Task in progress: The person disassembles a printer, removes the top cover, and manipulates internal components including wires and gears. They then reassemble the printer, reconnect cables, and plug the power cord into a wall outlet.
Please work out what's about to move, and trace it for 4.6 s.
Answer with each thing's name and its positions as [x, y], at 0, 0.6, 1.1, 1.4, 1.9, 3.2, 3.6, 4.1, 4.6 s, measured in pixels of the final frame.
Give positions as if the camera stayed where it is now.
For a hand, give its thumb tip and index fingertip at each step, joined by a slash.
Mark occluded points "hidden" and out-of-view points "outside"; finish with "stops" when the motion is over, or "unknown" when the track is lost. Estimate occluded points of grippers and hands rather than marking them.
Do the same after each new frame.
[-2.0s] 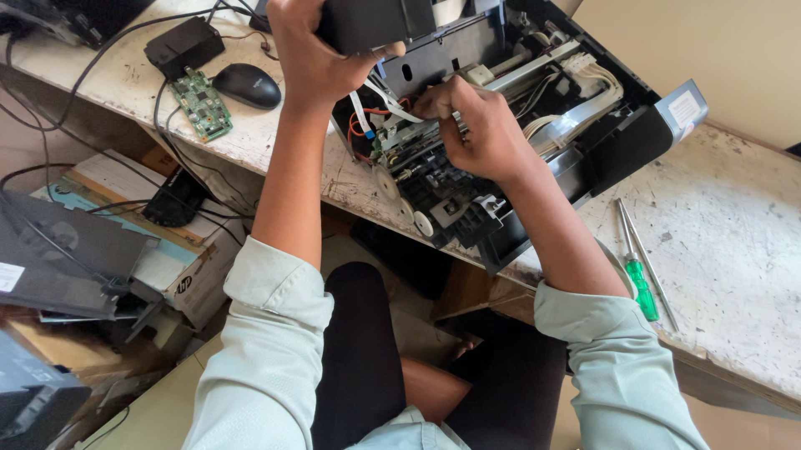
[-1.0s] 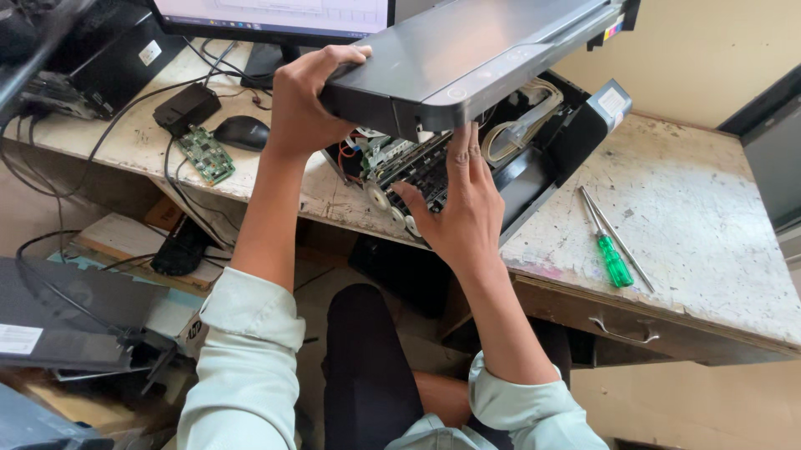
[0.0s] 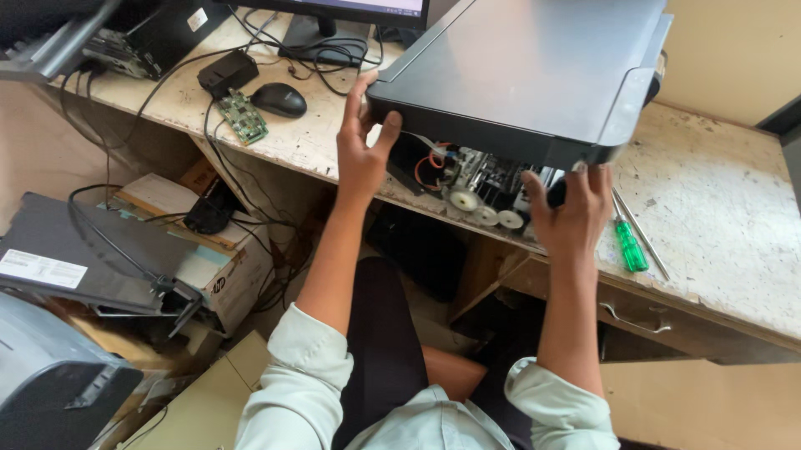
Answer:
printer top cover (grey scanner lid): [526, 69] [534, 83] [528, 102] stops
black power cord: [269, 281] [269, 281] [269, 281] [269, 281] [269, 281] [298, 270] [294, 240] [295, 222] [315, 271]
left hand: [401, 112]/[376, 71] [336, 171]/[336, 165] [262, 160]/[259, 157] [300, 245]/[302, 243] [303, 262]/[282, 244] [330, 283]/[322, 277] [315, 244]/[311, 233] [271, 188]/[278, 196] [175, 203]/[189, 205]
right hand: [520, 170]/[555, 164] [551, 186]/[573, 176] [457, 230]/[469, 237] [363, 243]/[364, 245] [352, 230]/[347, 226] [329, 241]/[341, 229] [332, 247]/[340, 235] [306, 252]/[304, 254] [415, 259]/[402, 260]

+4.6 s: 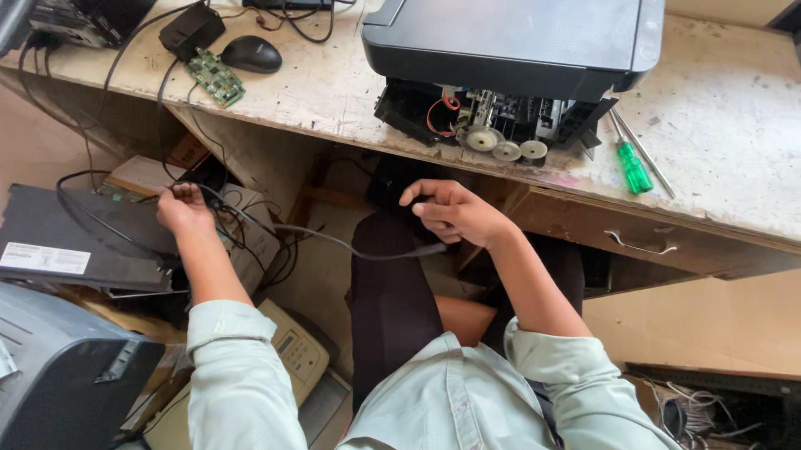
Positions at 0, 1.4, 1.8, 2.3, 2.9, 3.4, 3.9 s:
black power cord: [313, 234] [326, 224] [314, 181] [339, 96] [282, 94] [281, 85] [286, 89]
black power supply module with orange wires: [403, 112] [403, 112] [403, 112] [384, 103] [393, 105] stops
left hand: [159, 181]/[173, 181] [282, 179]/[284, 183] [313, 148]/[327, 146] [336, 94]/[335, 85] [355, 87]/[348, 88] [355, 92]/[346, 86] [357, 93]/[349, 87]
right hand: [412, 204]/[399, 209] [335, 238]/[321, 226] [351, 245]/[335, 234] [373, 128]/[383, 79] [386, 122]/[390, 81] [386, 119]/[390, 85] [391, 118]/[389, 88]

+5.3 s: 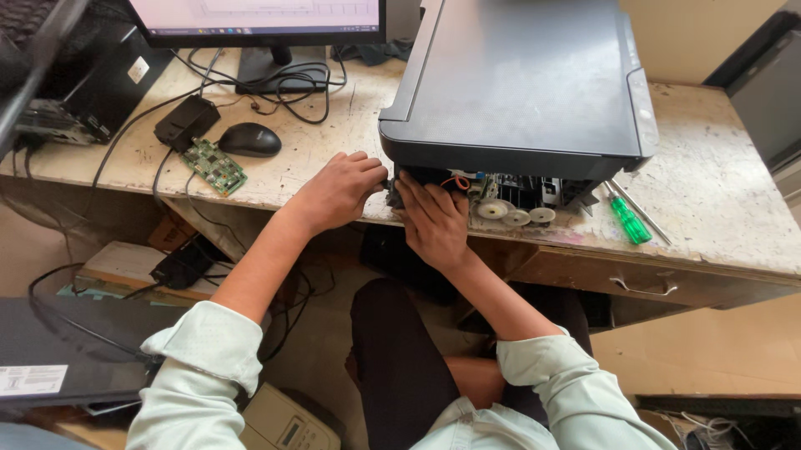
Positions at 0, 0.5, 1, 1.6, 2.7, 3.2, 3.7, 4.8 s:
open printer body with gears: [507, 194] [509, 195] [524, 199] stops
black power cord: [376, 188] [303, 202] [317, 257] [331, 313] [313, 210] [304, 208] stops
black power supply module with orange wires: [400, 194] [401, 196] [426, 270] [444, 262] [427, 206] stops
left hand: [375, 189]/[378, 182] [389, 193]/[392, 183] [392, 204]/[383, 199] [459, 270]/[435, 247] [420, 198]/[399, 175] [401, 178]/[392, 178] [397, 176]/[389, 180] [394, 171]/[387, 178]
right hand: [402, 206]/[400, 180] [425, 222]/[420, 200] [608, 199]/[631, 181] [650, 185]/[655, 180] [670, 180]/[647, 178] [746, 86]/[644, 105] [736, 111]/[643, 119] [649, 175]/[648, 155]

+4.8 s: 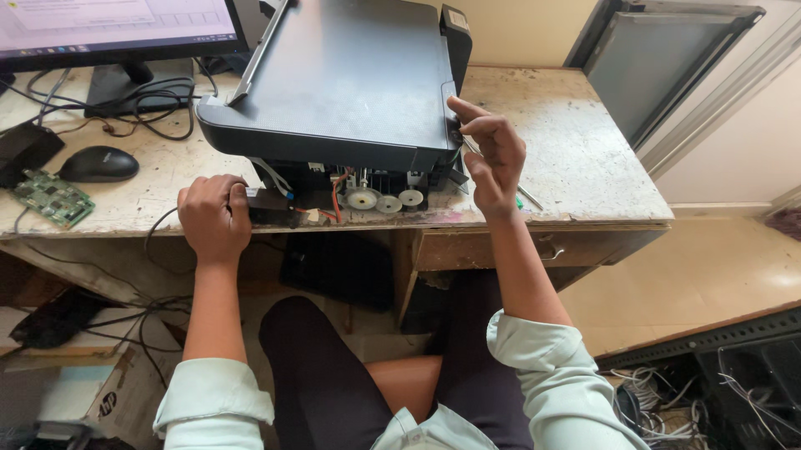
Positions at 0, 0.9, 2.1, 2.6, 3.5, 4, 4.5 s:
printer top cover (grey scanner lid): [344, 77] [340, 80] [341, 106] stops
left hand: [240, 178]/[245, 188] [238, 178]/[244, 188] [236, 178]/[242, 186] [229, 176]/[240, 180] [230, 183]/[241, 183] [233, 167]/[242, 177] [217, 158]/[242, 177]
right hand: [469, 149]/[463, 131] [453, 147]/[457, 134] [453, 162]/[483, 136] [462, 165]/[467, 170] [468, 170]/[474, 184] stops

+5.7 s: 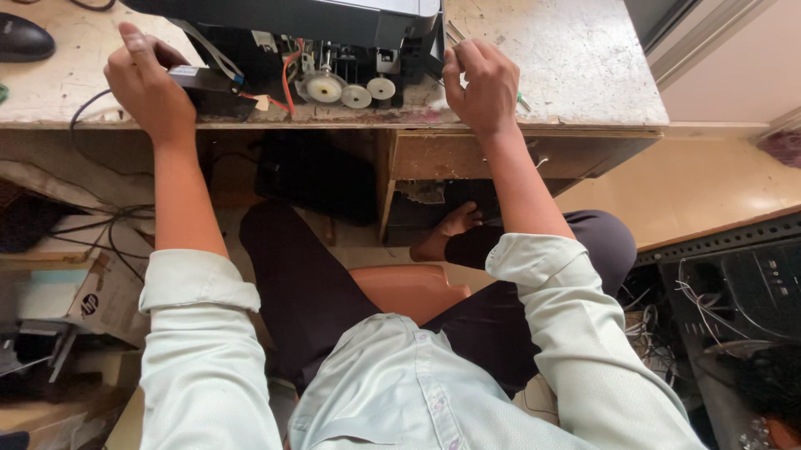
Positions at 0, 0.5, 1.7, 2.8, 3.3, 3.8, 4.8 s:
printer top cover (grey scanner lid): [300, 15] [300, 15] [300, 15] outside outside outside outside
right hand: [452, 50]/[458, 65] [459, 18]/[459, 14] [417, 19]/outside [426, 18]/outside [429, 17]/outside stops

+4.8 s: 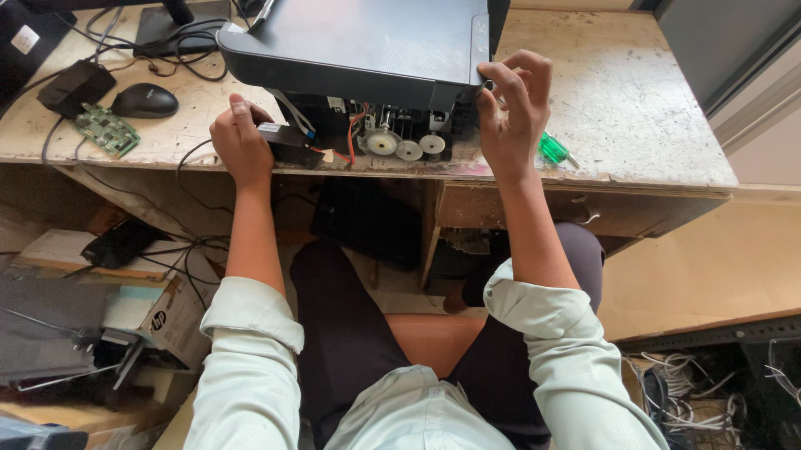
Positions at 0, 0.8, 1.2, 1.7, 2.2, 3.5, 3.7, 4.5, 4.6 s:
printer top cover (grey scanner lid): [363, 40] [361, 41] [361, 43] [362, 28] outside [388, 12] [380, 12] [368, 21] [367, 16]
right hand: [474, 87]/[480, 69] [475, 86]/[480, 67] [472, 87]/[480, 68] [488, 61]/[486, 40] [486, 23]/[491, 1] [485, 75]/[494, 63] [483, 75]/[492, 63] [483, 90]/[486, 69] [482, 88]/[485, 68]

